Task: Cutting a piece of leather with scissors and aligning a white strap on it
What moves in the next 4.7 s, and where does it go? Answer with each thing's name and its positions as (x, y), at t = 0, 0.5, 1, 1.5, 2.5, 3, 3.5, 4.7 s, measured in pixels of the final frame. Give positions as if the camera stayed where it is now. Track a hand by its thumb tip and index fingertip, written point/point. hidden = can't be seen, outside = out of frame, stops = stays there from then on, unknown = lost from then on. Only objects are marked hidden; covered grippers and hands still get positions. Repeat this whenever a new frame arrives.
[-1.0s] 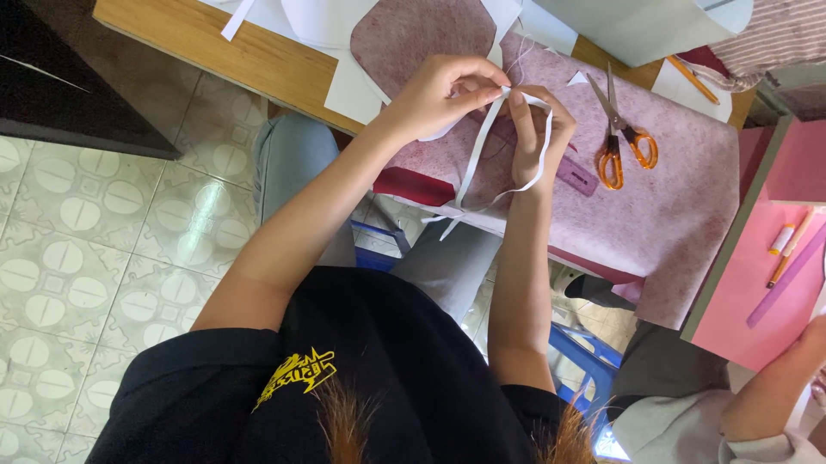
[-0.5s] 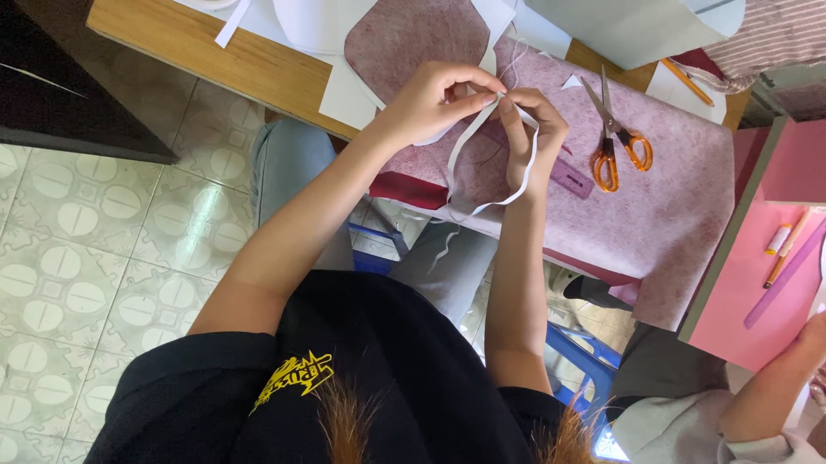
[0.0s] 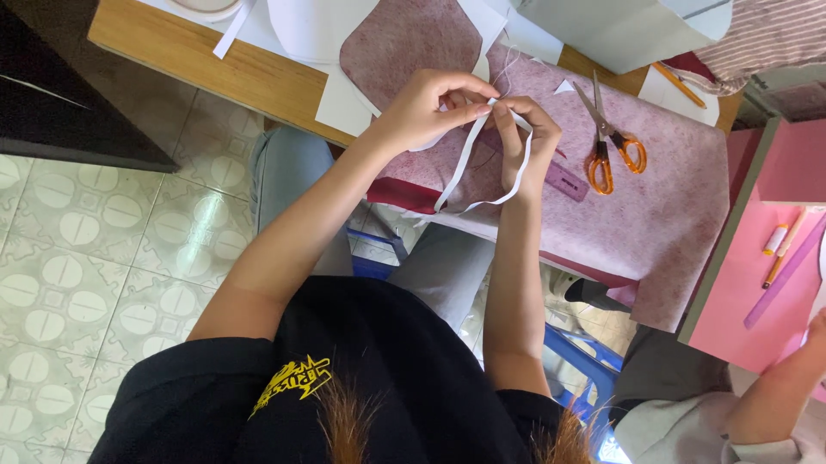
white strap: (490, 106) (490, 108) (487, 113) (500, 130) (479, 139) (475, 149) (479, 149) (477, 157)
left hand: (488, 109)/(499, 98) (489, 109)/(494, 95) (485, 109)/(493, 96) (495, 119)/(503, 106) (474, 141)/(477, 135) (471, 146)/(473, 142) (477, 147)/(477, 145) (471, 156)/(472, 143)
right hand: (497, 103)/(491, 110) (495, 106)/(494, 109) (494, 112)/(497, 109) (507, 134)/(506, 133) (481, 140)/(475, 139) (476, 150)/(467, 154) (483, 148)/(473, 161) (483, 149)/(477, 155)

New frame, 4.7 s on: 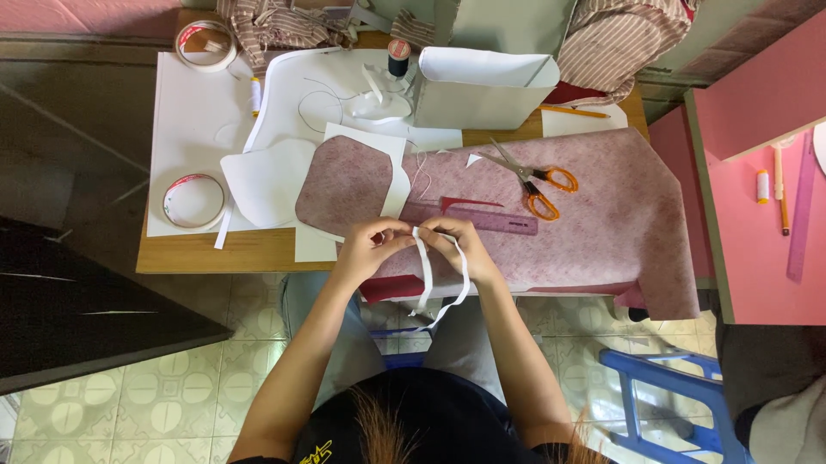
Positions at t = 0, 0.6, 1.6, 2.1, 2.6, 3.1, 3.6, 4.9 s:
white strap: (419, 238) (416, 237) (431, 232) (421, 239) (397, 212) (413, 236) (396, 218) (414, 230)
left hand: (416, 240)/(412, 230) (414, 237)/(410, 231) (415, 243)/(417, 240) (412, 246)/(412, 247) (378, 208)/(383, 211) (398, 232)/(396, 238) (391, 219)/(393, 228) (411, 231)/(412, 227)
right hand: (420, 231)/(417, 238) (418, 235)/(411, 235) (416, 234)/(421, 246) (430, 220)/(425, 229) (457, 210)/(443, 210) (416, 245)/(424, 186) (435, 212)/(431, 196) (412, 237)/(415, 229)

